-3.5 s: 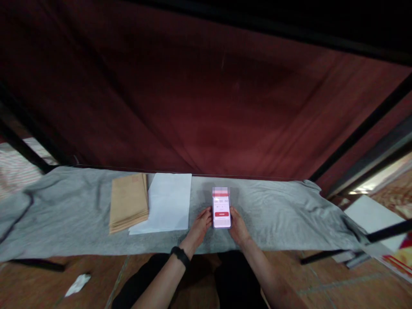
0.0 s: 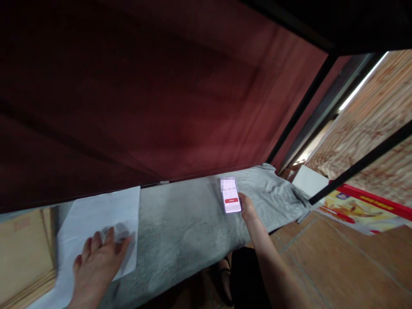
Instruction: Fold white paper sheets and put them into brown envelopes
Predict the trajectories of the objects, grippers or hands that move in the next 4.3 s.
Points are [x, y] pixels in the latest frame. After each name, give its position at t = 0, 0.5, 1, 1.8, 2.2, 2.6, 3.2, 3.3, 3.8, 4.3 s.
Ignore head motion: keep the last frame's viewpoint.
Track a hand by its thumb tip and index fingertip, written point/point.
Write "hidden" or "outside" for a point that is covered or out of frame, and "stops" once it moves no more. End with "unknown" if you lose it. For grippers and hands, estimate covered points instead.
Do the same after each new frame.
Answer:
smartphone in a lavender case: [230, 195] [235, 197] [240, 198] stops
white paper sheet: [101, 236] [101, 233] [102, 238] [102, 248] [158, 233] [176, 227] [176, 227] [176, 227] [176, 226] [174, 233]

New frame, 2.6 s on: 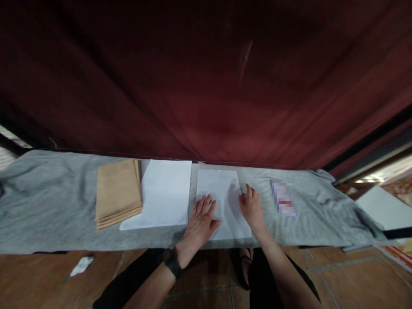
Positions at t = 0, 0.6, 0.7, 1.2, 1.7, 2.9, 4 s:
white paper sheet: [220, 202] [223, 201] [223, 201] [223, 201] [226, 206] [220, 190] [219, 188]
left hand: [217, 220]/[215, 202] [220, 241]/[220, 215] [215, 245]/[221, 220] [202, 235]/[215, 222] [206, 226]/[208, 222] [198, 188]/[196, 191] [199, 188]/[196, 185]
right hand: [239, 197]/[240, 187] [234, 214]/[231, 201] [237, 217]/[233, 204] [241, 241]/[234, 215] [245, 224]/[241, 227] [237, 190]/[238, 193] [220, 193]/[222, 182]

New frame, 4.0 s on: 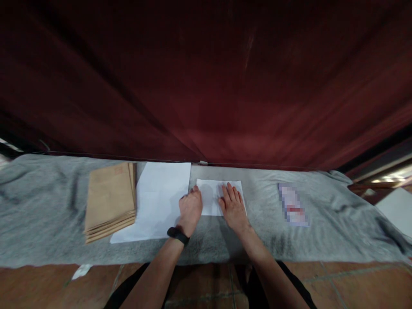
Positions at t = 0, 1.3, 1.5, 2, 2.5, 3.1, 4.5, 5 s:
white paper sheet: [220, 197] [218, 198] [220, 197] [219, 198] [219, 198] [220, 198] [238, 183] [220, 205]
left hand: [198, 194]/[195, 190] [212, 199]/[211, 186] [211, 199]/[206, 186] [211, 199]/[204, 186] [213, 199]/[203, 186] [213, 202]/[212, 187] [210, 194]/[212, 191] [202, 206]/[202, 190]
right hand: [222, 199]/[224, 187] [222, 196]/[223, 185] [230, 196]/[233, 185] [228, 196]/[230, 184] [231, 198]/[234, 186] [227, 199]/[227, 186] [246, 188]/[238, 182] [257, 191]/[256, 184]

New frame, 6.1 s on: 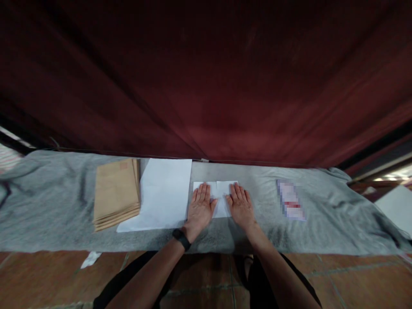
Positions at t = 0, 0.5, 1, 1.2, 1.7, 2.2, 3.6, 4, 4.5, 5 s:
white paper sheet: [217, 199] [218, 199] [218, 199] [219, 199] [218, 200] [219, 200] [218, 200] [218, 200] [218, 189] [215, 194]
left hand: [215, 201]/[209, 188] [216, 202]/[210, 188] [222, 202]/[223, 190] [219, 203]/[220, 190] [213, 203]/[206, 189] [216, 203]/[216, 189] [208, 203]/[202, 189] [202, 197]/[195, 184] [202, 195]/[199, 192] [217, 215]/[217, 221]
right hand: [229, 198]/[231, 186] [242, 196]/[241, 192] [226, 195]/[223, 186] [221, 199]/[220, 188] [228, 199]/[231, 187] [223, 197]/[222, 186] [226, 200]/[229, 188] [227, 199]/[231, 188] [222, 205]/[220, 187] [235, 212]/[218, 205]

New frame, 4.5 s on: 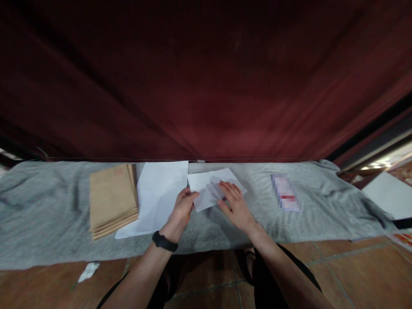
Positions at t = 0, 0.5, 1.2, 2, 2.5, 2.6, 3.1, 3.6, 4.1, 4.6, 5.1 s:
white paper sheet: [215, 188] [213, 192] [220, 201] [220, 193] stops
left hand: [200, 195]/[197, 192] [216, 213]/[216, 218] [208, 228]/[217, 210] [206, 195]/[204, 202] [205, 192]/[202, 196] [205, 192]/[203, 196] [205, 194]/[203, 198] [204, 192]/[202, 195] [205, 191]/[201, 192] [206, 190]/[202, 192] [220, 194]/[218, 185]
right hand: [220, 202]/[217, 185] [233, 209]/[216, 203] [237, 216]/[228, 214] [236, 194]/[235, 198] [235, 190]/[237, 193] [235, 191]/[237, 193] [237, 193]/[236, 197] [236, 191]/[237, 195] [236, 189]/[239, 188] [218, 195]/[219, 185] [221, 197]/[219, 185]

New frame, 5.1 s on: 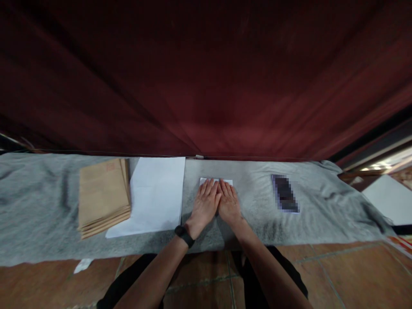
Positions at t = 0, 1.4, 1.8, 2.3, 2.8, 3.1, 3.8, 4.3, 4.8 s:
white paper sheet: [216, 191] [217, 189] [213, 178] [218, 186] [217, 194] stops
left hand: [217, 194]/[215, 184] [223, 202]/[214, 184] [212, 185]/[215, 183] [209, 188]/[205, 182] [203, 197]/[199, 184] [204, 198]/[200, 186] [223, 201]/[216, 186] [216, 202]/[208, 187] [216, 203]/[208, 188]
right hand: [218, 196]/[216, 184] [231, 188]/[233, 194] [234, 183]/[233, 185] [231, 191]/[229, 189] [233, 191]/[232, 184] [219, 197]/[216, 185] [218, 204]/[214, 189] [227, 200]/[229, 187] [226, 200]/[229, 187]

